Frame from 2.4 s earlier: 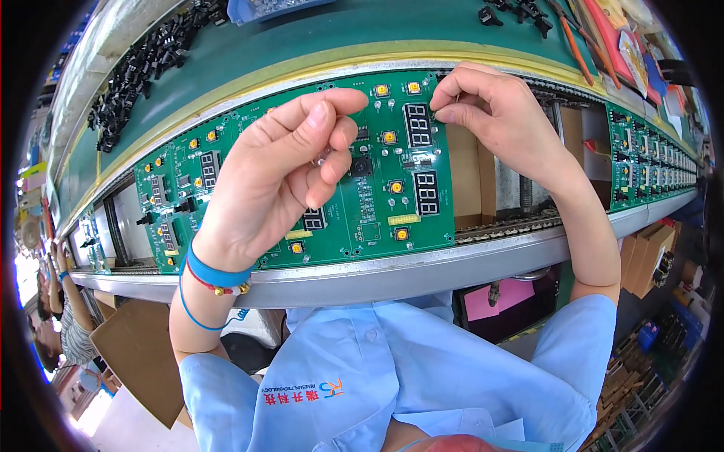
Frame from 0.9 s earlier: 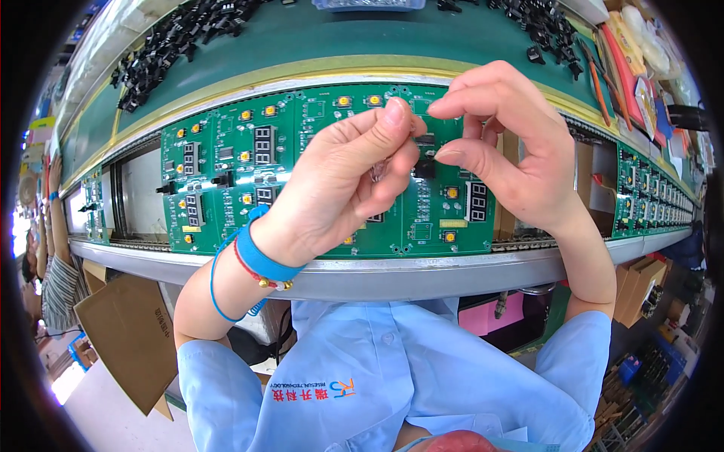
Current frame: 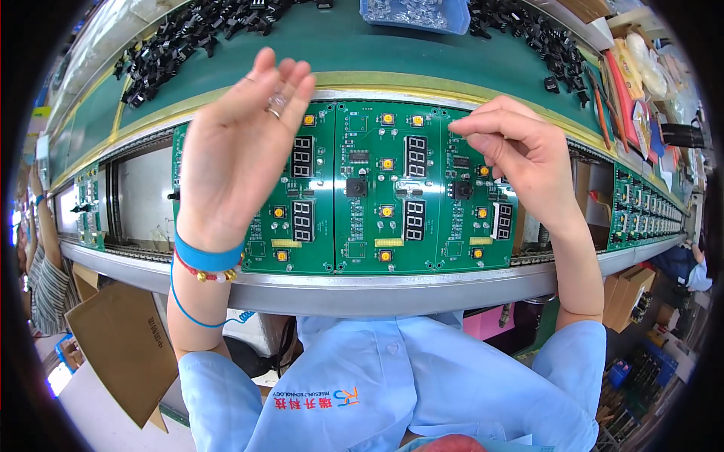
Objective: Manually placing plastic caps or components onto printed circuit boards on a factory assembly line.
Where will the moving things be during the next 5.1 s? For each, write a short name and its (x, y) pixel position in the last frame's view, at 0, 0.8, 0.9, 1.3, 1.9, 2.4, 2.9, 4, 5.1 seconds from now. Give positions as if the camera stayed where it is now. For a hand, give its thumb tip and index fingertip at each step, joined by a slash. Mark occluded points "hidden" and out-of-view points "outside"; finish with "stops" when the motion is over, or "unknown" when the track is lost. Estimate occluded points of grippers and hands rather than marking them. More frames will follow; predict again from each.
bunch of clear LEDs: (277, 102) (329, 158) (329, 159) hidden hidden hidden hidden hidden hidden
clear LED: (458, 136) (436, 149) (436, 150) hidden hidden hidden hidden hidden hidden
clear LED: hidden hidden hidden (351, 111) (384, 128) (361, 122) (340, 142) (338, 152) hidden
left hand: (258, 72)/(276, 53) (343, 109)/(374, 96) (342, 111)/(373, 97) (340, 107)/(370, 93) (358, 123)/(372, 132) (288, 110)/(326, 104) (238, 99)/(283, 87) (254, 107)/(289, 76) (246, 101)/(284, 114)
right hand: (474, 140)/(460, 129) (453, 148)/(436, 121) (453, 150)/(435, 120) (455, 150)/(431, 125) (415, 130)/(410, 97) (364, 122)/(357, 111) (350, 139)/(344, 132) (357, 140)/(339, 131) (287, 104)/(279, 88)

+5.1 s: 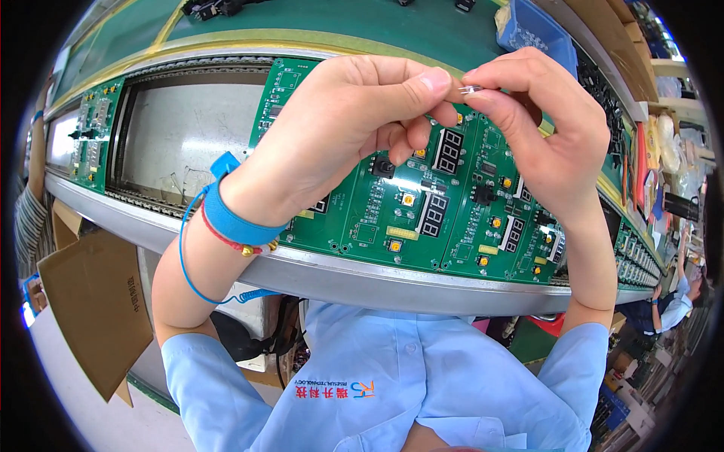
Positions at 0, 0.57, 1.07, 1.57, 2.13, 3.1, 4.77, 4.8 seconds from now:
bunch of clear LEDs: hidden (303, 51) (308, 55) (299, 66) hidden hidden hidden hidden
clear LED: (467, 89) (400, 109) (370, 111) (375, 115) hidden hidden hidden hidden
left hand: (441, 71)/(456, 102) outside/(361, 2) outside/(371, 3) (310, 3)/outside outside (538, 38)/(523, 30) outside outside
right hand: (472, 97)/(473, 78) (409, 108)/(413, 100) (376, 110)/(385, 104) (382, 117)/(390, 108) (456, 336)/(445, 306) (633, 203)/(638, 187) (586, 147)/(587, 136) (585, 149)/(586, 138)

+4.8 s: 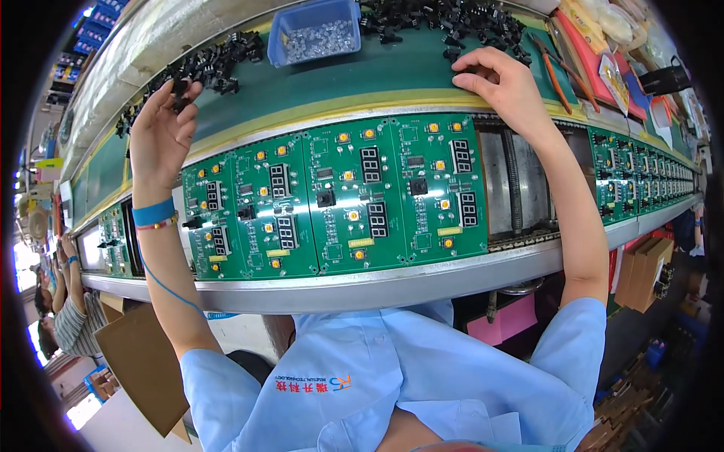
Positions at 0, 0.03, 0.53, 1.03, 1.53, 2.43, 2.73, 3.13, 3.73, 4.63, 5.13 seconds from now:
black rotary component: (471, 70) (470, 70) (407, 130) (410, 136) stops
black rotary component: (181, 87) (186, 86) (253, 111) (276, 126) (300, 143) (313, 139) (302, 139) (325, 147) stops
black rotary component: hidden hidden hidden hidden hidden (478, 73) (482, 71) (474, 100) (426, 243) stops
black rotary component: (179, 105) (183, 106) (238, 139) (245, 140) hidden hidden hidden hidden (278, 128) (283, 137) (256, 194)
left hand: (164, 88)/(187, 83) (168, 88)/(194, 81) (234, 109)/(263, 87) (269, 127)/(286, 106) (305, 151)/(306, 130) (313, 149)/(316, 126) (305, 150)/(305, 127) (323, 153)/(325, 134) (288, 129)/(294, 107) (285, 137)/(294, 116) (255, 194)/(267, 163)
right hand: (462, 78)/(460, 66) (462, 80)/(460, 68) (419, 136)/(402, 112) (450, 74)/(438, 49) (462, 63)/(457, 43) (475, 79)/(476, 63) (476, 79)/(475, 63) (470, 110)/(456, 99) (443, 253)/(421, 233) (516, 60)/(524, 49) (508, 61)/(507, 47)

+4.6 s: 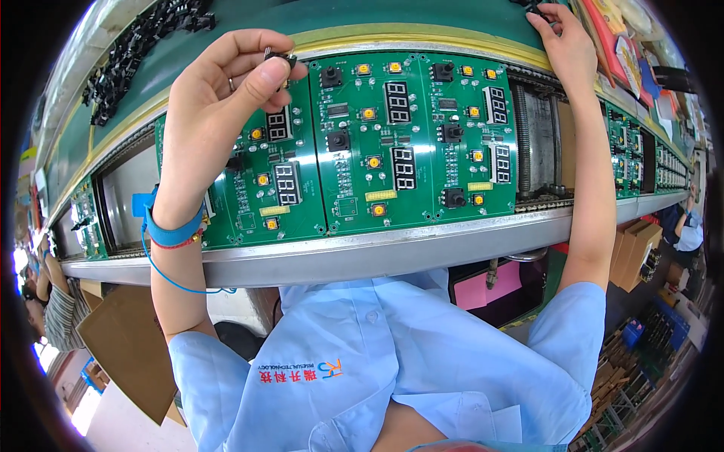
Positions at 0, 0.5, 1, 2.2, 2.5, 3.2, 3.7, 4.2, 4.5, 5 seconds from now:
green circuit board panel: (427, 138) (427, 138) (427, 138) (427, 138) (427, 138) (427, 138) (497, 140) (523, 136) stops
green circuit board panel: (226, 158) (226, 158) (226, 158) (226, 158) (226, 158) (226, 158) (318, 149) (349, 143) stops
black rotary component: (534, 10) (535, 17) (367, 206) (469, 198) stops
black rotary component: (279, 61) (247, 129) (209, 161) (240, 228) (244, 227) (377, 207) stops
black rotary component: hidden hidden hidden hidden hidden (545, 12) (467, 21) (399, 58) (371, 73) (362, 73)
black rotary component: hidden hidden hidden hidden hidden hidden hidden (207, 18) (214, 31) (227, 55)
left hand: (281, 63)/(291, 41) (237, 137)/(255, 96) (216, 173)/(226, 131) (242, 235)/(237, 213) (242, 234)/(241, 210) (168, 206)/(154, 190) (236, 177)/(220, 178) (217, 19)/(206, 11) (181, 18)/(194, 9) (195, 50)/(209, 31)
right hand: (539, 22)/(547, 13) (535, 20)/(534, 7) (378, 209)/(340, 188) (532, 15)/outside (535, 19)/(535, 9) (543, 17)/(541, 6) (478, 32)/(455, 10) (408, 70)/(384, 48) (389, 80)/(366, 46) (386, 70)/(361, 43)

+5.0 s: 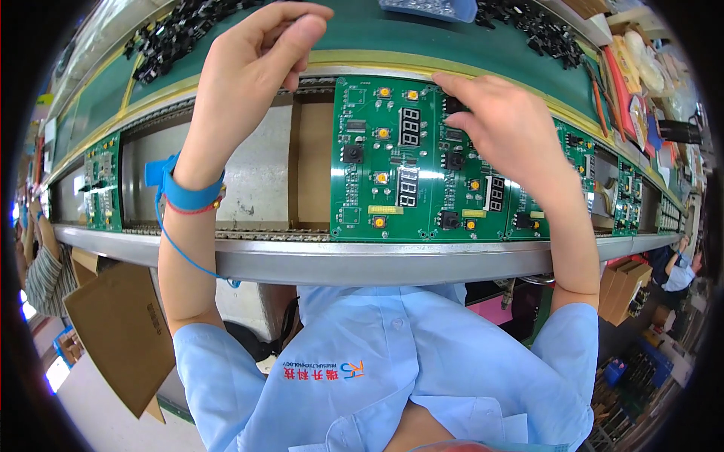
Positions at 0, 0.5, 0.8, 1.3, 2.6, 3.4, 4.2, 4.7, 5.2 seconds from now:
green circuit board panel: (560, 179) (560, 179) (560, 179) (560, 179) (560, 179) (632, 196) (658, 207) stops
green circuit board panel: (436, 160) (436, 160) (436, 160) (436, 160) (436, 160) (534, 173) (623, 196) stops
green circuit board panel: (102, 183) (102, 183) (102, 183) (102, 183) (102, 183) (102, 183) (115, 182) (155, 172) (359, 163)
black rotary component: (314, 49) (322, 76) (329, 87) (342, 89) (373, 93) (478, 108) hidden hidden hidden
black rotary component: hidden (538, 57) (557, 61) hidden (365, 217) hidden hidden hidden hidden
left hand: (316, 32)/(322, 20) (328, 83)/(338, 55) (335, 99)/(338, 77) (344, 99)/(350, 78) (352, 94)/(357, 59) (296, 45)/(309, 20) (85, 204)/(78, 215) (115, 195)/(111, 193) (279, 220)/(266, 150)
right hand: (465, 106)/(452, 78) (535, 63)/(532, 51) (545, 62)/(543, 54) (530, 84)/(524, 80) (370, 236)/(376, 211) (447, 242)/(450, 240) (570, 203)/(566, 207) (594, 147)/(593, 145) (493, 44)/(491, 20)

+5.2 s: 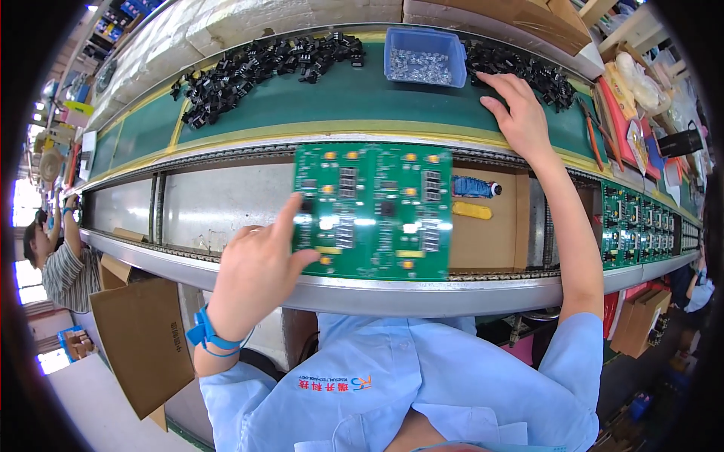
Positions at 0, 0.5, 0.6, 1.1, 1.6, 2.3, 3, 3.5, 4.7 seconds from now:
green circuit board panel: (371, 210) (416, 208) stops
black rotary component: hidden (308, 73) (308, 74) (334, 149) (354, 155) stops
black rotary component: hidden (494, 91) (495, 90) hidden hidden (434, 158) stops
black rotary component: hidden hidden hidden hidden hidden hidden (536, 97) (498, 153) (438, 257)
black rotary component: hidden hidden hidden hidden hidden hidden hidden (314, 65) (303, 111)
left hand: (306, 253)/(299, 196) (313, 79)/(309, 64) (316, 84)/(309, 68) (335, 159)/(336, 144) (347, 159)/(355, 146) (353, 160)/(352, 149) (332, 117)/(332, 110) (327, 67)/(323, 57) (324, 112)/(325, 95)
right hand: (488, 99)/(485, 76) (488, 97)/(486, 77) (490, 97)/(487, 80) (490, 99)/(487, 90) (490, 104)/(484, 95) (446, 164)/(431, 142) (535, 102)/(533, 89) (505, 139)/(487, 135) (444, 271)/(452, 258)

